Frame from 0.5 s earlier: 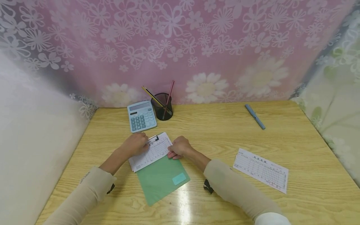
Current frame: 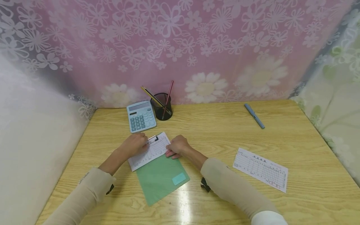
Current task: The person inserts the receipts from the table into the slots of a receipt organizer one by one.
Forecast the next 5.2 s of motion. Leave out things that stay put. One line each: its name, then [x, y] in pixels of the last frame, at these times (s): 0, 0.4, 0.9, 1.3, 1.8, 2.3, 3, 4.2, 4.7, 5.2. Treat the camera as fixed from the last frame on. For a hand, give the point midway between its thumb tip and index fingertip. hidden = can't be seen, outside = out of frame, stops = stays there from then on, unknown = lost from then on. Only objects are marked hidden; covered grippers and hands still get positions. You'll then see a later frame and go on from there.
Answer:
white paper receipt: [150, 152] [150, 152] [150, 153] [151, 152] [151, 152] [151, 152] [151, 152] [151, 152] [153, 152] [158, 149]
white paper receipt: [261, 169] [261, 169] [261, 169] [261, 169] [261, 169] [261, 169] [261, 169] [262, 164] [251, 156] [226, 146]
left hand: [150, 145] [150, 145] [150, 145] [151, 144] [151, 144] [151, 144] [152, 144] [151, 144] [153, 144] [158, 141]
right hand: [172, 148] [172, 148] [175, 148] [195, 148] [249, 146] [276, 160] [281, 171] [280, 158] [271, 149] [248, 141]

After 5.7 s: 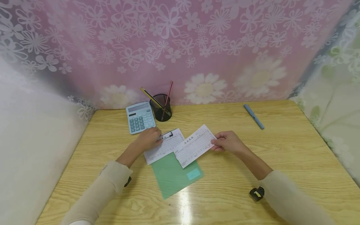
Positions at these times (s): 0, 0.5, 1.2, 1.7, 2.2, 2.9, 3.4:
white paper receipt: [196, 146] [175, 147] [168, 149] [165, 147] stops
right hand: [216, 141] [195, 145] [188, 147] [186, 146] [186, 143] [185, 143] [190, 141]

